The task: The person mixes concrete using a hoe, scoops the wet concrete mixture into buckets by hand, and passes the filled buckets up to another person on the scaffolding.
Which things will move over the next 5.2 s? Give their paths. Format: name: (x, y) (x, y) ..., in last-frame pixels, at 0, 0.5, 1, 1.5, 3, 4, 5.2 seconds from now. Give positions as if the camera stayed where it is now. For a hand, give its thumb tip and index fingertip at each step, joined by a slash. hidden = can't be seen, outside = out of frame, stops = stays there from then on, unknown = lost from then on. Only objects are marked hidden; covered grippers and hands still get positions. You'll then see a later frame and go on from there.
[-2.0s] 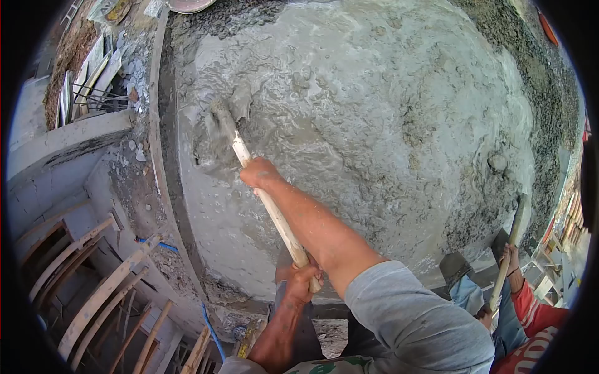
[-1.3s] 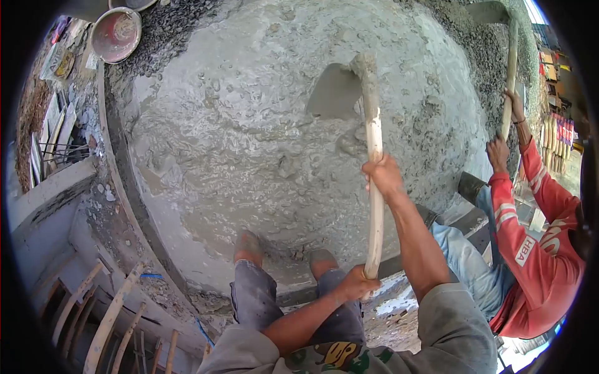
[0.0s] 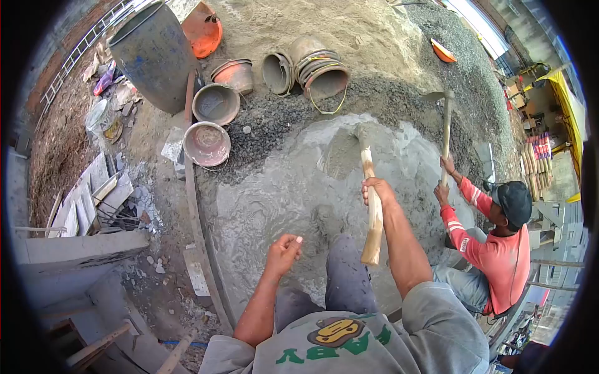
wooden-handled hoe: (368, 173) (359, 135) (289, 97) (248, 69) stops
cement-coated bucket with yellow handle: (326, 80) (326, 80) (326, 80) (325, 84) (288, 232) (308, 285) outside
left hand: (300, 238)/(300, 241) (229, 223)/(234, 227) (274, 160)/(275, 165) (297, 159)/(301, 165) (286, 282)/(295, 278) (318, 322)/(323, 318) unknown
right hand: (364, 181)/(364, 184) (358, 133)/(361, 135) (285, 71)/(288, 76) (322, 75)/(314, 70) (282, 226)/(280, 219) (308, 290)/(301, 287) outside

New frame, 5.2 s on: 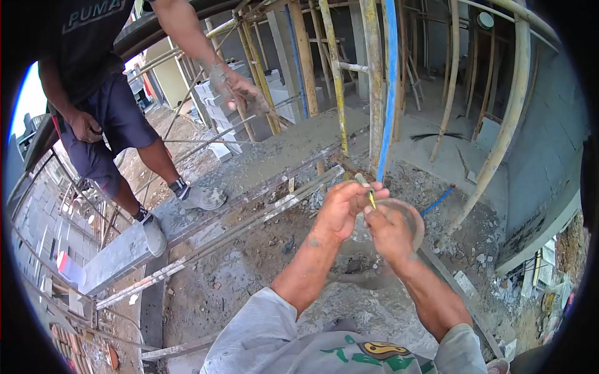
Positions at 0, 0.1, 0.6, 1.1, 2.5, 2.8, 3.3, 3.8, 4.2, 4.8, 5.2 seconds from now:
cement-coated bucket with yellow handle: (384, 234) (371, 216) (262, 171) hidden hidden hidden hidden hidden hidden hidden hidden
cement-coated bucket with yellow handle: hidden hidden hidden hidden hidden hidden hidden hidden hidden (455, 330) (415, 313)
left hand: (362, 186)/(372, 185) (335, 145)/(350, 141) (185, 62)/(199, 57) (354, 186)/(349, 182) outside outside outside outside outside (429, 331)/(424, 340) (384, 326)/(379, 335)
right hand: (371, 209)/(368, 226) (343, 170)/(345, 188) (202, 84)/(213, 80) (442, 331)/(441, 333) unknown

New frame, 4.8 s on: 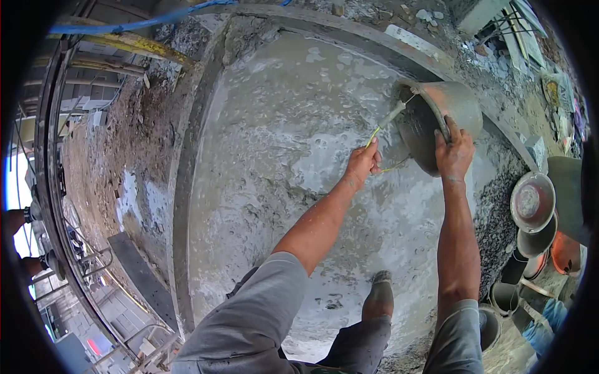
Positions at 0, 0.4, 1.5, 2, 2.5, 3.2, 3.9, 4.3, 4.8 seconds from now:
cement-coated bucket with yellow handle: (438, 123) (243, 123) hidden (30, 241) hidden hidden hidden hidden hidden
gray bucket with wire handle: hidden hidden hidden (473, 345) (473, 345) (485, 339) (507, 360) (500, 327) (340, 207)
left hand: (376, 140)/(378, 163) (281, 166)/(283, 185) unknown
right hand: (442, 141)/(449, 121) (344, 135)/(339, 106) (59, 284)/(65, 278) (36, 270)/(33, 245) outside (455, 328)/(448, 324) (470, 372)/(469, 372) (456, 333)/(458, 333) (400, 185)/(409, 179)

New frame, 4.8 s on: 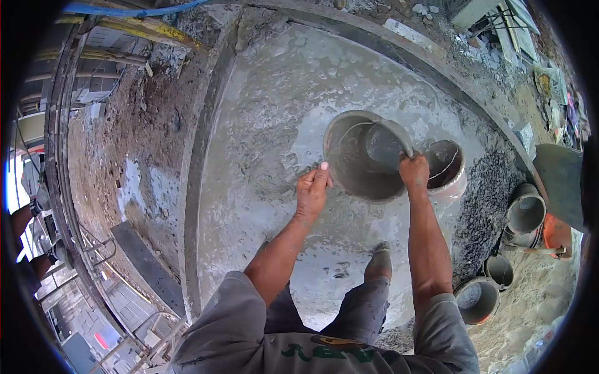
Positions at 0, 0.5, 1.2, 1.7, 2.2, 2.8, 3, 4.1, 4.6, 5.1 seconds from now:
gray bucket with wire handle: (368, 155) (246, 125) (142, 236) hidden hidden hidden hidden hidden hidden hidden
orange cement-stained bucket with yellow handle: (475, 301) (475, 301) (475, 301) (475, 301) (475, 301) (475, 301) (475, 301) (466, 298) (384, 239) (385, 143)
left hand: (324, 164)/(326, 187) (257, 171)/(258, 186) (147, 230)/(159, 232) unknown
right hand: (403, 154)/(409, 150) (301, 137)/(298, 112) (246, 233)/(250, 225) (58, 295)/(62, 286) unknown

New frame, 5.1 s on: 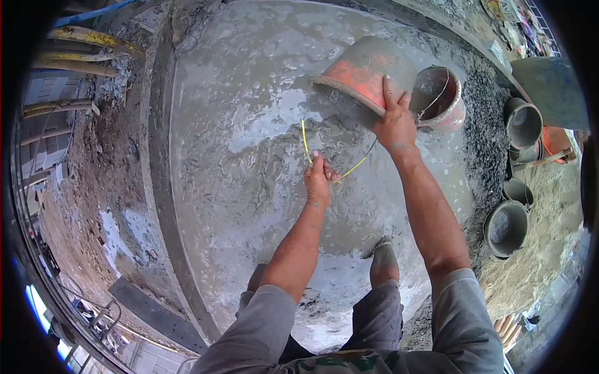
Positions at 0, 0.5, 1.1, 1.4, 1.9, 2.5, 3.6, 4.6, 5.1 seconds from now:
pink bucket: (438, 98) (438, 98) (438, 98) (438, 98) (438, 98) (438, 98) (361, 155) (80, 303) hidden
orange cement-stained bucket with yellow handle: (367, 82) (285, 179) (130, 304) hidden hidden hidden hidden hidden hidden
left hand: (317, 150)/(325, 167) (244, 227)/(247, 239) unknown
right hand: (386, 118)/(389, 80) (302, 200)/(306, 169) (179, 311)/(178, 300) unknown

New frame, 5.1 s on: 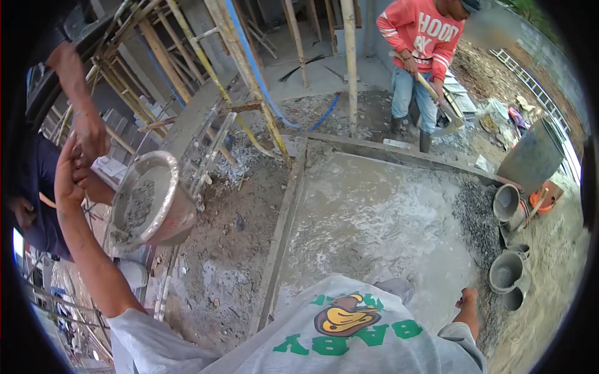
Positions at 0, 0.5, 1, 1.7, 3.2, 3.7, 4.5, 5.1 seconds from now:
gray bucket with wire handle: (507, 271) (507, 271) (507, 271) (479, 269) (458, 257) (381, 210) (337, 248) (315, 257)
gray cement-coated bucket: hidden hidden hidden (491, 270) hidden (450, 261) stops

